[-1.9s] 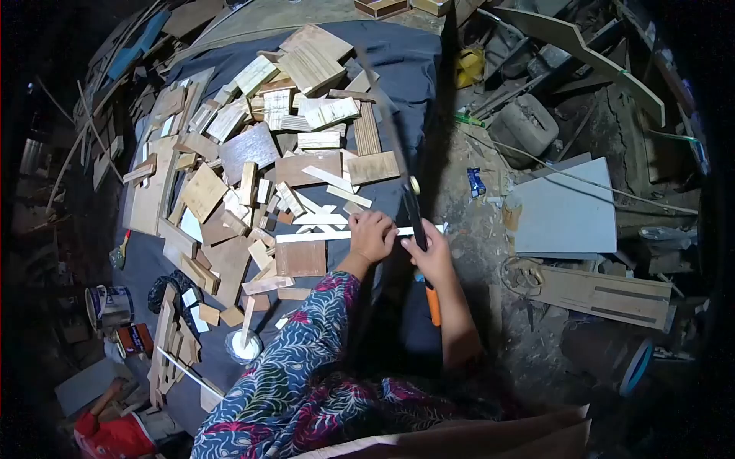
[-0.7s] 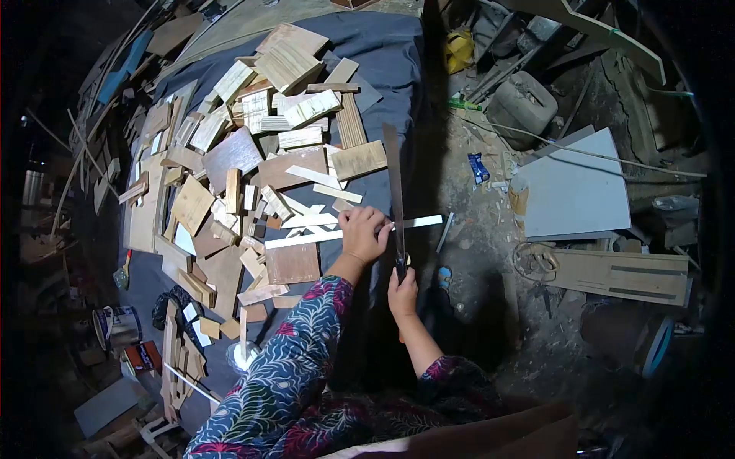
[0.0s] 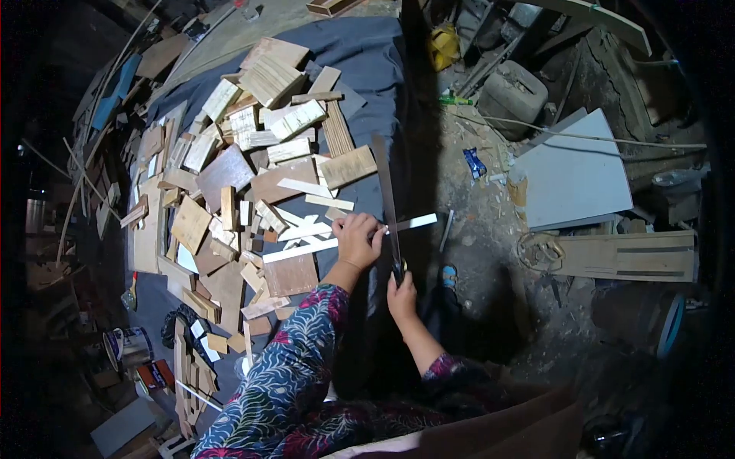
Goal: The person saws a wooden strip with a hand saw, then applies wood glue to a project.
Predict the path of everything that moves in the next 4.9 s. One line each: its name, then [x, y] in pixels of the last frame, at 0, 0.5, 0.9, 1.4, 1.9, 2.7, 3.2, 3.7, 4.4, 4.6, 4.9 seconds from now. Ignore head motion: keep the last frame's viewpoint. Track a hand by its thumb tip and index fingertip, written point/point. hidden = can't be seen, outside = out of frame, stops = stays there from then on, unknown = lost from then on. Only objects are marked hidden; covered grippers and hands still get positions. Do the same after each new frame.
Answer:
hand saw with black and orange handle: [395, 247] [397, 256] [394, 244] [398, 259] [395, 257] [397, 238] [397, 251] [396, 249] [400, 265] [394, 240] [396, 242]
right hand: [392, 276]/[402, 273] [393, 281]/[403, 275] [390, 270]/[400, 266] [394, 283]/[402, 281] [392, 281]/[401, 277] [390, 267]/[401, 262] [393, 278]/[403, 274] [390, 275]/[399, 272] [394, 292]/[406, 285] [389, 267]/[399, 262] [390, 270]/[401, 265]

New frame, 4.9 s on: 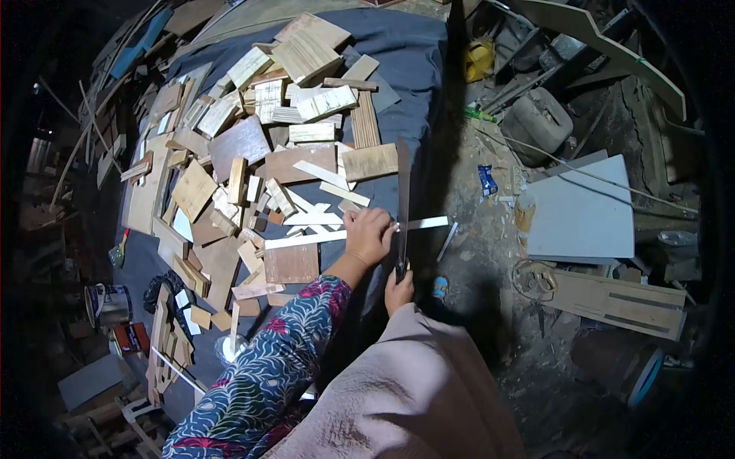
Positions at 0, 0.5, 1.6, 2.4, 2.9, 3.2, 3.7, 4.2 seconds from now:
hand saw with black and orange handle: [402, 247] [403, 268] [404, 237] [406, 262] [405, 231] [406, 232] [406, 266] [433, 277]
right hand: [391, 274]/[403, 270] [392, 289]/[405, 283] [394, 270]/[405, 269] [397, 281]/[406, 281] [395, 265]/[403, 265] [395, 260]/[405, 259] [394, 291]/[408, 284] [412, 300]/[423, 295]

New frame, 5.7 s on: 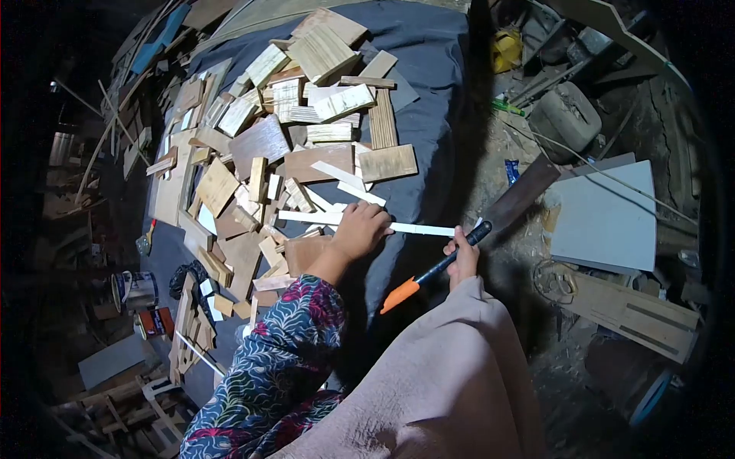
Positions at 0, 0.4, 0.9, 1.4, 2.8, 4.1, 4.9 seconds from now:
hand saw with black and orange handle: [485, 227] [483, 229] [498, 236] [509, 248] [502, 205] [588, 379] [555, 385]
long thin white wooden strip: [367, 224] [361, 229] [333, 238] [340, 278] [367, 304] [387, 400] [350, 388]
short white wooden strip piece: hidden hidden [441, 240] [461, 243] [428, 283] [460, 406] [422, 401]
left hand: [390, 230]/[385, 223] [386, 234]/[383, 227] [370, 235]/[371, 227] [394, 247]/[391, 245] [382, 292]/[399, 306] [426, 419]/[435, 398] [388, 411]/[399, 387]
right hand: [460, 227]/[462, 231] [455, 232]/[457, 236] [464, 247]/[469, 251] [481, 252]/[481, 248] [458, 266]/[466, 259] [472, 417]/[482, 399] [433, 417]/[447, 401]

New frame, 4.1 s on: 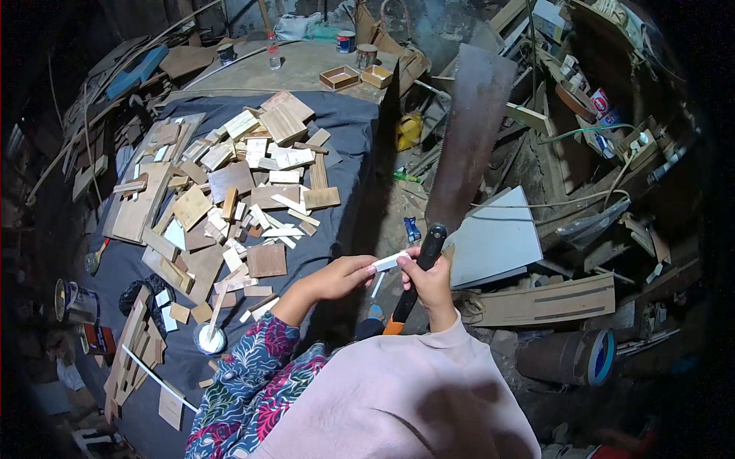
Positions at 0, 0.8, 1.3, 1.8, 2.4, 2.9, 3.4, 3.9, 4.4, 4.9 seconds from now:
hand saw with black and orange handle: [443, 216] [423, 211] [435, 215] [441, 224] [445, 228] [453, 233] [449, 222] [453, 226] [443, 226] [433, 228]
long thin white wooden strip: [350, 273] [328, 268] [334, 270] [328, 267] [325, 269] [325, 269] [325, 263] [330, 259] [329, 260] [325, 268]
short white wooden strip piece: [392, 260] [371, 256] [379, 263] [380, 260] [383, 261] [386, 259] [389, 249] [387, 252] [386, 251] [379, 255]
left hand: [376, 269]/[377, 274] [355, 262]/[355, 269] [362, 263]/[362, 277] [363, 262]/[357, 269] [366, 263]/[355, 270] [369, 263]/[359, 265] [336, 252]/[333, 259] [337, 262]/[330, 258] [332, 263]/[331, 257] [334, 267]/[329, 265]
right hand: [400, 259]/[401, 254] [379, 258]/[383, 251] [389, 265]/[390, 255] [393, 263]/[394, 257] [396, 261]/[398, 255] [400, 261]/[404, 254] [402, 249]/[406, 244] [401, 254]/[406, 248] [398, 252]/[402, 248] [391, 254]/[394, 251]

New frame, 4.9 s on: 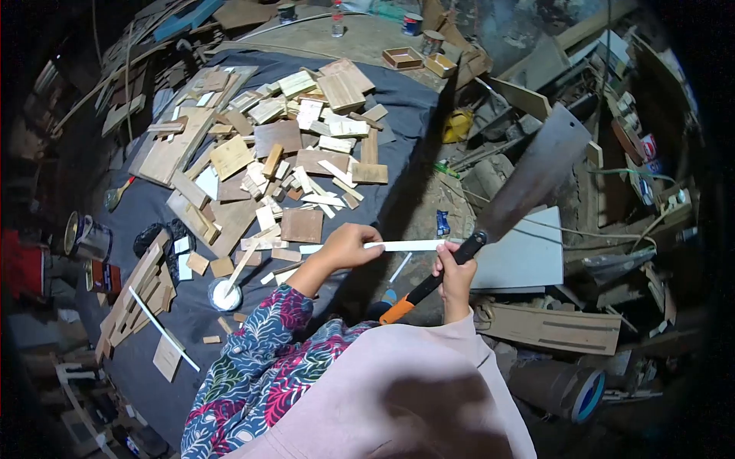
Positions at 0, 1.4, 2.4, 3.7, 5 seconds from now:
hand saw with black and orange handle: [487, 229] [465, 228] [383, 173] [384, 159] [386, 227]
long thin white wooden strip: [372, 247] [356, 253] [309, 213] [308, 190] [372, 212]
short white wooden strip piece: [428, 244] [414, 252] [349, 197] hidden hidden
left hand: [383, 248]/[376, 244] [368, 257]/[361, 251] [326, 208]/[315, 207] [315, 186]/[313, 197] [382, 211]/[376, 211]
right hand: [441, 246]/[443, 244] [426, 253]/[429, 250] [361, 191]/[363, 191] [376, 171]/[375, 180] [384, 245]/[388, 251]

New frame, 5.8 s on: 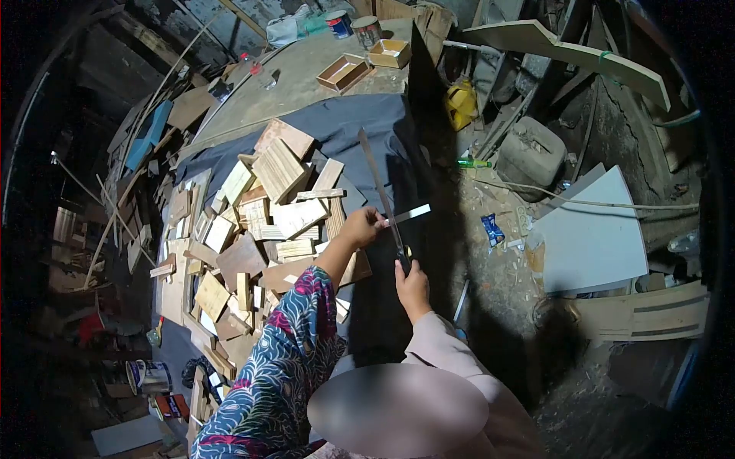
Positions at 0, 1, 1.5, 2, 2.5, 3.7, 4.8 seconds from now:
hand saw with black and orange handle: [399, 239] [396, 242] [399, 244] [400, 248] [402, 253] [403, 249] [427, 263]
right hand: [397, 262]/[409, 267] [395, 266]/[405, 270] [398, 268]/[409, 269] [399, 272]/[409, 274] [397, 275]/[408, 274] [400, 275]/[411, 277] [414, 282]/[418, 282]

